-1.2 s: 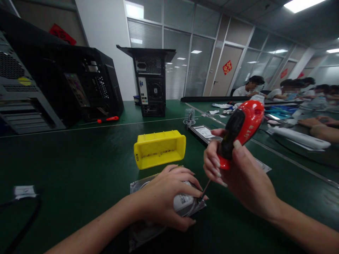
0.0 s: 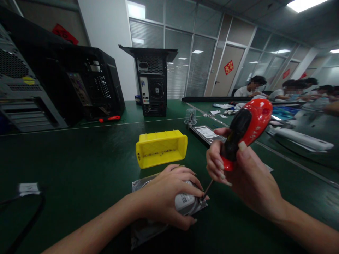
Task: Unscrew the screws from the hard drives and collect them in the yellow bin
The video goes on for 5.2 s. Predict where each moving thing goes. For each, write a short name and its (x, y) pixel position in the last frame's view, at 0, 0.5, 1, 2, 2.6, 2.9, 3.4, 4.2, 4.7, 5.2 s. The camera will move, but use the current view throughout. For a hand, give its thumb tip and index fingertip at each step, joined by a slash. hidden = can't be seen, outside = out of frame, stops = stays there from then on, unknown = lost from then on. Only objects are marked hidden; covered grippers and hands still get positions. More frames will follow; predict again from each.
left hand: (196, 229)/(212, 203) (192, 232)/(209, 205) stops
right hand: (235, 143)/(216, 134) (234, 144)/(215, 132) (234, 146)/(215, 135) (243, 150)/(217, 146) (222, 160)/(217, 152) (231, 149)/(216, 146) (232, 147)/(218, 143) (232, 150)/(217, 142) (231, 151)/(216, 142) (234, 152)/(217, 142)

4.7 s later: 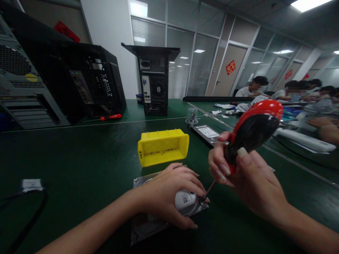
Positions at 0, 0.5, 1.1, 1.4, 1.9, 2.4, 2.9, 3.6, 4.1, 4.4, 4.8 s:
red and black screwdriver: (247, 139) (247, 138) (247, 138) (248, 139) (250, 138) (247, 141) (251, 139) (250, 140) (252, 140) (252, 140) (255, 141)
left hand: (195, 231)/(211, 207) (196, 229)/(211, 206) (196, 232)/(210, 206) (197, 232)/(211, 206) (197, 233)/(210, 205) (197, 231)/(211, 206) (197, 232)/(210, 206) (196, 230)/(210, 206) (196, 231)/(211, 206) (206, 216)/(206, 204) (205, 207)/(204, 205)
right hand: (235, 150)/(220, 141) (239, 151)/(221, 141) (236, 149)/(220, 138) (236, 150)/(219, 137) (237, 152)/(221, 138) (236, 154)/(220, 140) (240, 149)/(222, 137) (240, 154)/(222, 140) (242, 155)/(223, 141) (240, 155)/(222, 140) (244, 158)/(223, 142)

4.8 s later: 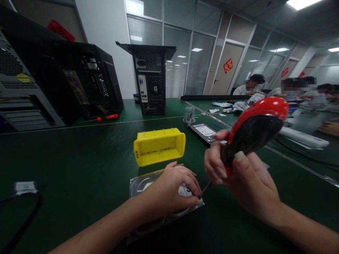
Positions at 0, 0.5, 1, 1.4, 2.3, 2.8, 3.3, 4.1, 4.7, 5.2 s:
red and black screwdriver: (246, 138) (246, 138) (243, 139) (229, 136) (232, 136) (232, 136) (232, 137) (227, 137) (230, 137) (231, 137)
left hand: (200, 205)/(200, 203) (199, 205)/(199, 202) (199, 204)/(199, 203) (199, 204)/(199, 202) (200, 204)/(200, 201) (200, 204)/(200, 201) (200, 204)/(199, 201) (201, 199)/(204, 196) stops
right hand: (235, 155)/(215, 140) (234, 154)/(215, 139) (226, 158)/(210, 138) (224, 153)/(204, 139) (221, 158)/(211, 154) (219, 160)/(210, 150) (220, 163)/(208, 146) (224, 157)/(203, 140) (225, 159)/(206, 143) (224, 159)/(204, 140)

